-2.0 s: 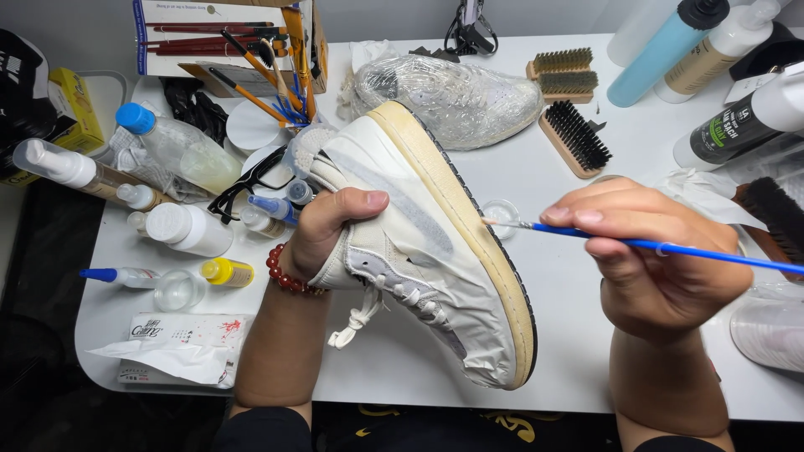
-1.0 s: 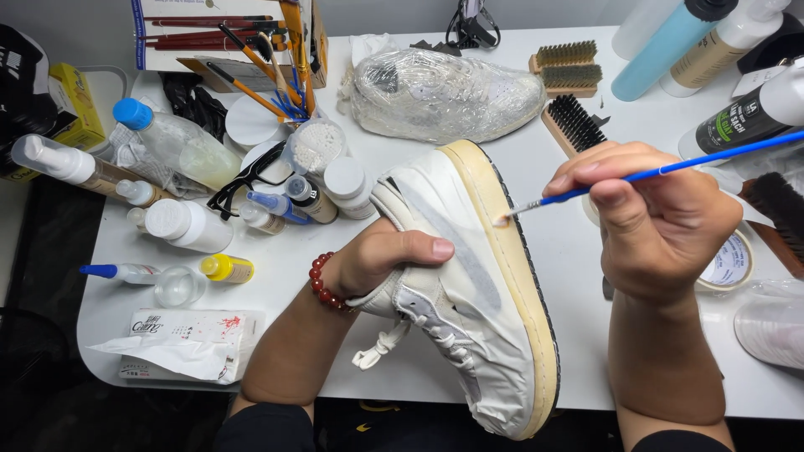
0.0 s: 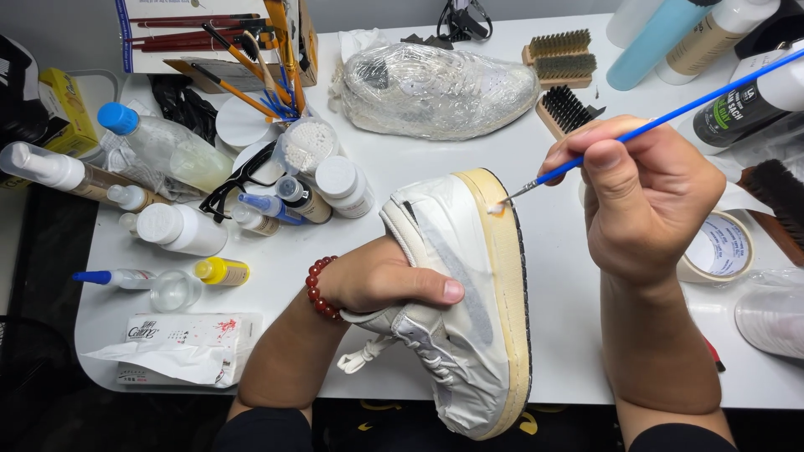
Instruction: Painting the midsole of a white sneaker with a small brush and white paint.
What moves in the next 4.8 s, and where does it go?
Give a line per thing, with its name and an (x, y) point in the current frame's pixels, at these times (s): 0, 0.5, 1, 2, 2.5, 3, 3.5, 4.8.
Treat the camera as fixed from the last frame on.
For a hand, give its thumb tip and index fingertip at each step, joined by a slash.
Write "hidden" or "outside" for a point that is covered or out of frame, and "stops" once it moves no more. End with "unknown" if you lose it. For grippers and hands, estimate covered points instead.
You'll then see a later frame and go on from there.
white sneaker with cream midsole: (467, 301) (460, 301) (454, 298) (454, 307) (449, 307) (443, 305) (441, 288) (429, 413)
small blue paintbrush: (653, 126) (653, 128) (641, 143) (659, 175) (667, 199) (659, 241) (672, 191) (690, 302)
left hand: (450, 291)/(487, 254) (448, 302)/(488, 255) (438, 311)/(480, 263) (434, 336)/(475, 294) (429, 336)/(471, 294) (426, 323)/(472, 276) (422, 297)/(466, 252) (420, 362)/(415, 337)
right hand: (604, 147)/(577, 151) (607, 148)/(583, 150) (629, 155)/(593, 142) (639, 183)/(617, 154) (665, 206)/(630, 176) (614, 264)/(580, 245) (670, 203)/(636, 166) (668, 315)/(644, 280)

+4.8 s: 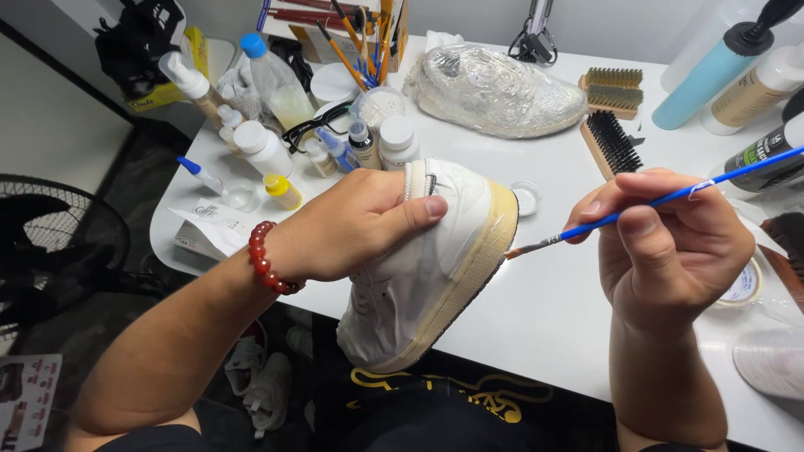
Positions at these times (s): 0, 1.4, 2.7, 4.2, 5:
white sneaker with cream midsole: (433, 266) (419, 301) (425, 287) (412, 275) (457, 290)
small blue paintbrush: (660, 201) (625, 220) (639, 243) (598, 338) (682, 191)
left hand: (440, 202)/(437, 218) (436, 262)/(405, 269) (433, 256)/(406, 270) (437, 219)/(402, 249) (455, 275)/(431, 257)
right hand: (640, 209)/(628, 185) (614, 215)/(605, 204) (643, 235)/(640, 216) (534, 291)/(546, 288) (676, 180)/(656, 176)

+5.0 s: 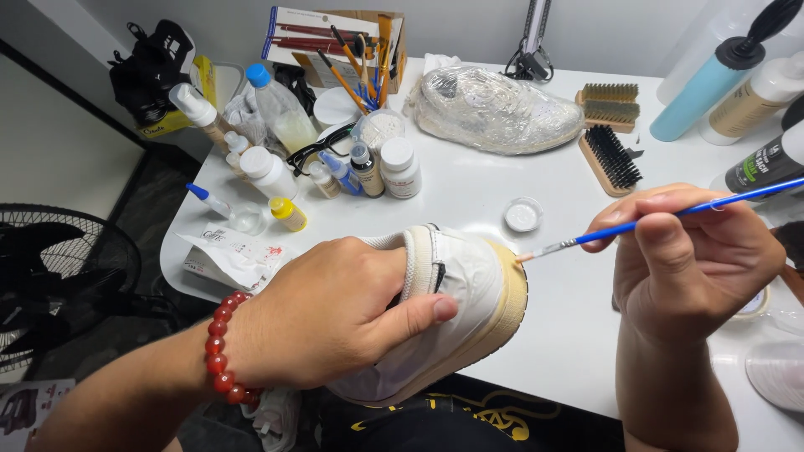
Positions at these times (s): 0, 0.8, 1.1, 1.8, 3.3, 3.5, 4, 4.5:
white sneaker with cream midsole: (452, 320) (436, 136) (416, 137) (405, 141) (509, 157) (498, 158) (471, 163) (459, 169)
small blue paintbrush: (666, 217) (542, 158) (534, 172) (590, 156) (724, 290) (702, 256) (704, 163) (666, 212)
left hand: (450, 307)/(426, 286) (409, 167)/(424, 166) (374, 158)/(396, 149) (315, 195)/(339, 147) (487, 175)/(494, 164) (479, 180)/(485, 163) (446, 178)/(458, 172) (436, 171)/(454, 173)
right hand: (659, 207)/(640, 202) (538, 168)/(539, 164) (531, 183)/(531, 179) (591, 149)/(587, 157) (769, 289)/(757, 266) (708, 266)/(730, 248) (729, 156)/(725, 116) (625, 222)/(616, 186)

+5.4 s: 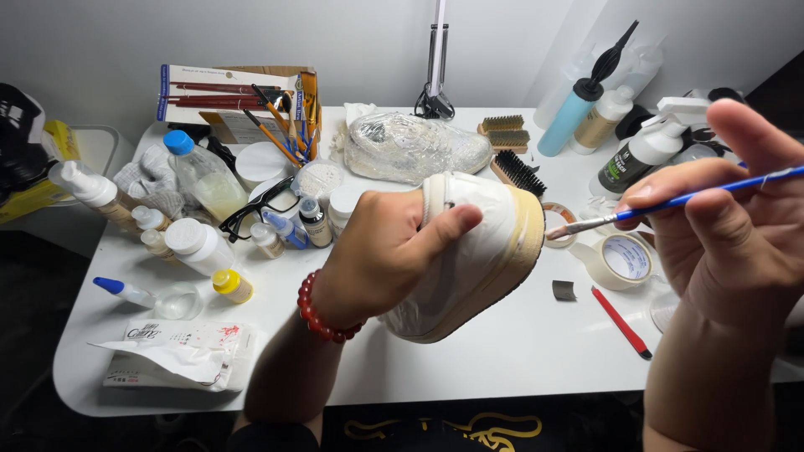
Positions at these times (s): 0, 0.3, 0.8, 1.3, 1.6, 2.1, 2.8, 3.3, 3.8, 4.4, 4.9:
white sneaker with cream midsole: (475, 257) (466, 301) (466, 328) (509, 337) (523, 341) (508, 343) (505, 345) (539, 348) (533, 344) (527, 336) (529, 342)
small blue paintbrush: (678, 201) (656, 253) (630, 250) (645, 256) (649, 288) (662, 305) (654, 319) (667, 262) (690, 287) (674, 256) (676, 236)
left hand: (470, 204)/(462, 226) (489, 238)/(437, 281) (483, 274)/(461, 303) (518, 300)/(496, 316) (535, 310)/(507, 325) (527, 305)/(475, 337) (529, 305)/(470, 339) (555, 332)/(518, 343) (545, 322)/(509, 344) (537, 302)/(500, 326) (536, 316)/(505, 330)
right hand: (696, 205)/(699, 118) (679, 244)/(670, 186) (601, 265)/(593, 246) (637, 253)/(632, 237) (644, 291)/(641, 272) (679, 287)/(669, 269) (660, 320)/(644, 291) (656, 264)/(651, 244) (682, 281)/(681, 262) (661, 260)/(663, 238) (647, 247)/(644, 232)

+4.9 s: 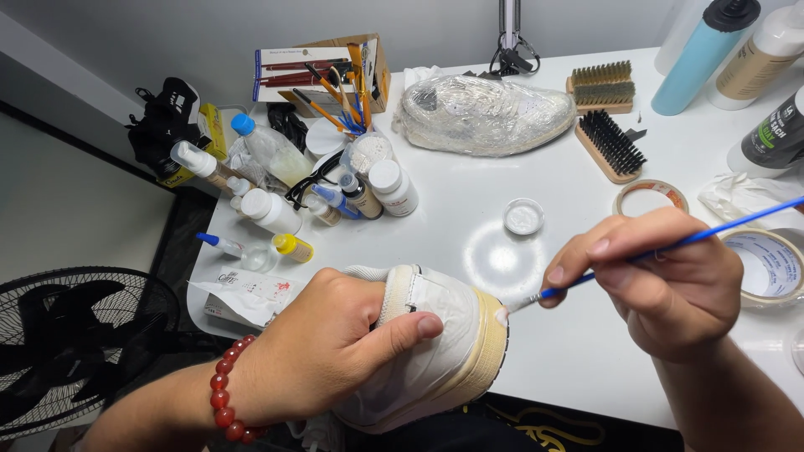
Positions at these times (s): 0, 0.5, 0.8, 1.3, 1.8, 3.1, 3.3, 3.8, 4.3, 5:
white sneaker with cream midsole: (433, 349) (430, 347) (425, 337) (458, 326) (462, 314) (462, 300) (461, 297) (460, 290) (455, 291) (465, 289)
small blue paintbrush: (653, 252) (636, 239) (665, 299) (697, 283) (708, 257) (709, 296) (694, 348) (629, 419) (649, 423) (714, 334)
left hand: (432, 323)/(424, 333) (429, 317)/(415, 332) (427, 301)/(406, 327) (451, 328)/(443, 329) (456, 327)/(459, 314) (467, 374)/(458, 326) (466, 372)/(457, 321) (466, 355)/(452, 312) (462, 358)/(445, 314) (467, 393)/(467, 334)
right hand: (619, 263)/(607, 245) (615, 257)/(597, 232) (648, 310)/(639, 282) (674, 286)/(669, 262) (669, 279)/(659, 250) (706, 272)/(711, 251) (708, 338)/(723, 315) (626, 436)/(651, 426) (672, 448)/(674, 422) (703, 329)/(715, 309)

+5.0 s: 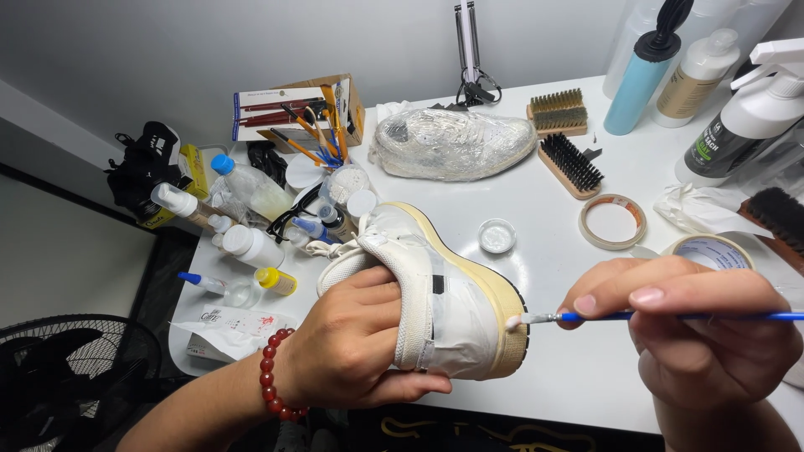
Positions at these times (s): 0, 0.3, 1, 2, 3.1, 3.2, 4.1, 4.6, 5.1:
white sneaker with cream midsole: (440, 295) (441, 291) (435, 278) (430, 279) (431, 289) (433, 288) (433, 294) stops
small blue paintbrush: (660, 316) (657, 317) (656, 269) (658, 256) (639, 313) (634, 314) (619, 282) (637, 336) (607, 271)
left hand: (447, 394)/(443, 337) (448, 399)/(446, 338) (444, 394)/(437, 344) (436, 385)/(435, 335) (430, 402)/(432, 361) (429, 403)/(436, 360) (417, 408)/(427, 382) (397, 412)/(418, 388) (396, 424)/(416, 396)
right hand: (651, 313)/(656, 293) (633, 319)/(636, 302) (594, 286)/(594, 265) (607, 263)/(607, 241) (597, 325)/(589, 301) (567, 346)/(563, 321) (571, 304)/(567, 283) (575, 339)/(578, 311) (557, 284)/(556, 266)

